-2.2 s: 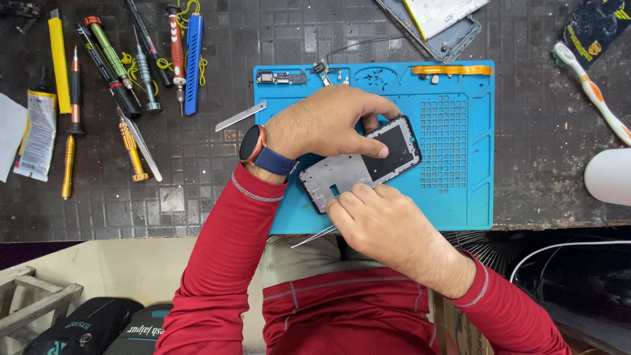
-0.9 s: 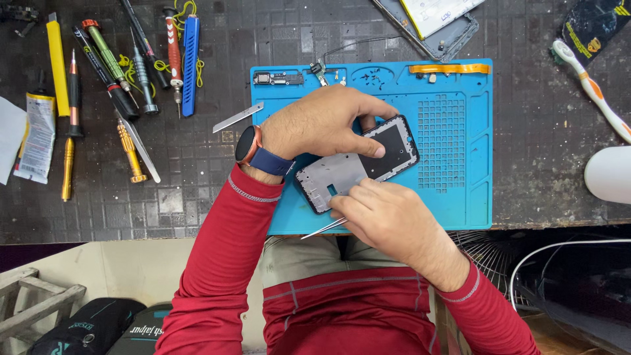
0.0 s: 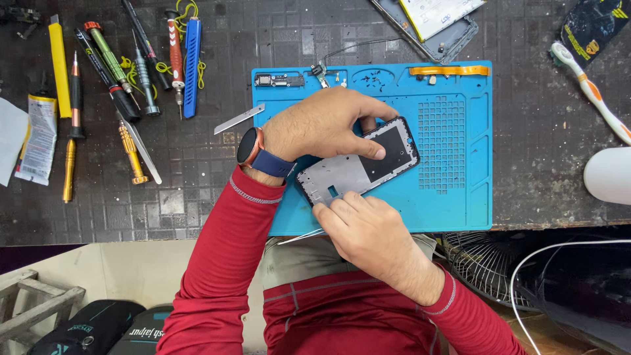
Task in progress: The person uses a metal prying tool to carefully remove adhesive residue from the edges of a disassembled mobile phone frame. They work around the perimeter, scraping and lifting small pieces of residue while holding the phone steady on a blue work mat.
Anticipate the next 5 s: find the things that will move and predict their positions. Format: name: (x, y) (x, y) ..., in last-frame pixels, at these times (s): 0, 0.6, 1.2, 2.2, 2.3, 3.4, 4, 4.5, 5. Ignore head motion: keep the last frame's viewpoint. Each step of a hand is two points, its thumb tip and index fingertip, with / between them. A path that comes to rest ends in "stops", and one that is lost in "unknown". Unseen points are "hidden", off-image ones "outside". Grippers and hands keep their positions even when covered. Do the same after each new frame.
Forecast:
grey and black phone frame: (357, 166) (358, 166) (357, 165) (360, 164) (358, 165) (386, 138) (389, 103) (376, 106) (379, 104)
metal tweezers: (314, 234) (351, 212) (324, 233) (315, 233) (317, 235) (493, 146) (526, 145) (492, 150) (495, 147)
left hand: (380, 159)/(395, 118) (379, 160)/(392, 118) (379, 158)/(387, 118) (380, 157)/(387, 117) (379, 157)/(386, 117) (394, 134)/(395, 106) (393, 85)/(397, 52) (382, 66)/(377, 56) (382, 52)/(380, 51)
right hand: (328, 225)/(320, 208) (351, 214)/(349, 208) (328, 226)/(326, 213) (330, 232)/(330, 214) (329, 235)/(329, 214) (465, 154)/(458, 174) (484, 157)/(504, 143) (457, 153)/(459, 147) (466, 151)/(456, 136)

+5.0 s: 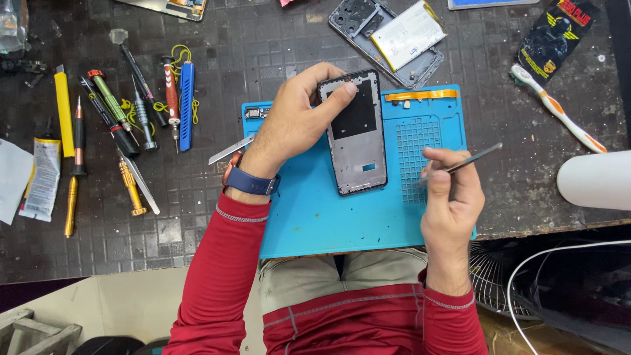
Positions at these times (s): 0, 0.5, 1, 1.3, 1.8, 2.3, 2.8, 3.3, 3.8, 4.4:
metal tweezers: (461, 164) (436, 170) (429, 173) (412, 179) (407, 184) (411, 183) (414, 185) (398, 190) stops
left hand: (352, 88)/(352, 87) (352, 91)/(350, 89) (352, 90)/(351, 86) (351, 94)/(349, 85) (350, 96)/(346, 85) (351, 99)/(344, 85) (351, 100)/(344, 88) stops
right hand: (436, 169)/(427, 156) (416, 171)/(418, 162) (406, 173)/(410, 168) (390, 181)/(396, 175) (380, 189)/(385, 180) (385, 185)/(392, 180) (387, 182)/(397, 181) (372, 194)/(378, 191) (369, 204)/(375, 197) (368, 198)/(375, 195)

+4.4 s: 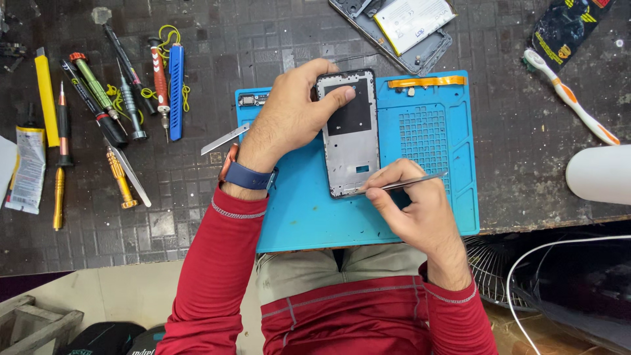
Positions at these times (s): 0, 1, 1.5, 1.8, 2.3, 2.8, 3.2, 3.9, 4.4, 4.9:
metal tweezers: (395, 185) (400, 182) (396, 188) (388, 195) (425, 214) (351, 209) (347, 207) (357, 204) (347, 213) (366, 221)
right hand: (369, 190)/(375, 187) (374, 185)/(380, 181) (369, 193)/(378, 191) (364, 203)/(369, 197) (391, 187)/(391, 185) (358, 204)/(350, 196) (363, 204)/(350, 192) (352, 212)/(355, 192) (357, 207)/(348, 191) (367, 210)/(366, 202)

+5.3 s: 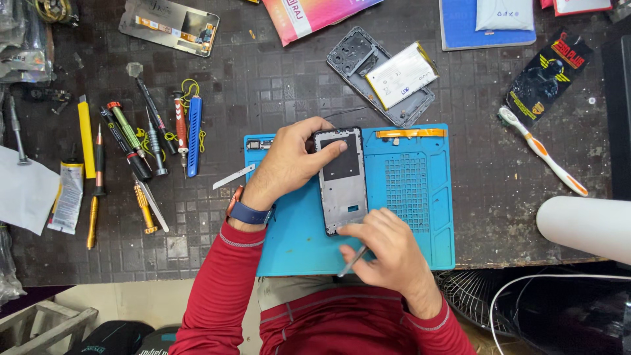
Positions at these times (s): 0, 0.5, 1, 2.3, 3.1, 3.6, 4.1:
metal tweezers: (355, 259) (342, 267) (342, 266) (349, 250) (348, 264) (350, 273) (358, 266)
right hand: (343, 248)/(348, 233) (340, 246)/(340, 234) (339, 246)/(342, 236) (347, 241)/(348, 237) (344, 241)/(348, 240) (342, 246)/(348, 243) (356, 246)/(361, 246)

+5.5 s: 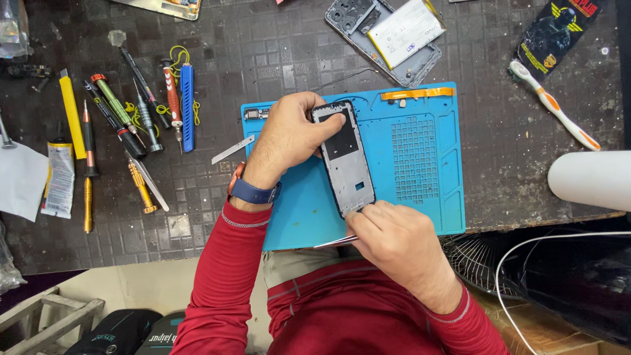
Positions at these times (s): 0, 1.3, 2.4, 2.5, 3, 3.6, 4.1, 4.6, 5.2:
grey and black phone frame: (344, 159) (346, 152) (315, 178) stops
metal tweezers: (345, 240) (442, 192) (424, 199) (421, 196) (422, 193) (412, 193) (405, 194) (413, 195) (406, 192)
left hand: (342, 117)/(332, 121) (347, 118)/(337, 116) (302, 198)/(277, 165) stops
right hand: (355, 232)/(353, 221) (427, 204)/(418, 193) (405, 199)/(419, 186) (403, 197)/(416, 184) (401, 193)/(414, 183) (392, 193)/(400, 186) (387, 194)/(390, 186) (392, 192)/(398, 187) (388, 192)/(390, 186)

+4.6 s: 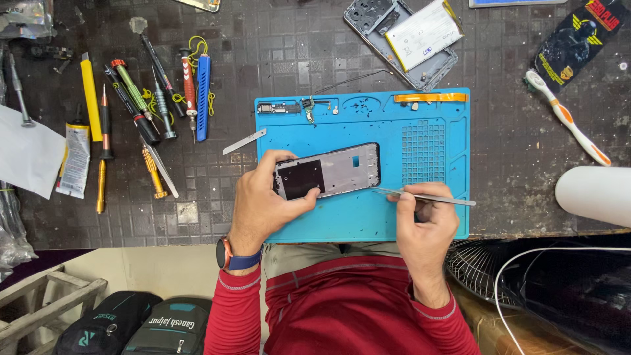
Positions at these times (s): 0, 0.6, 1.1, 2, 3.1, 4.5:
metal tweezers: (425, 196) (417, 193) (437, 191) (354, 192) (353, 198) hidden
right hand: (404, 193)/(410, 188) (399, 192)/(402, 186) (421, 201)/(413, 193) (365, 197)/(362, 182) (367, 202)/(371, 192) (424, 220)/(430, 230)

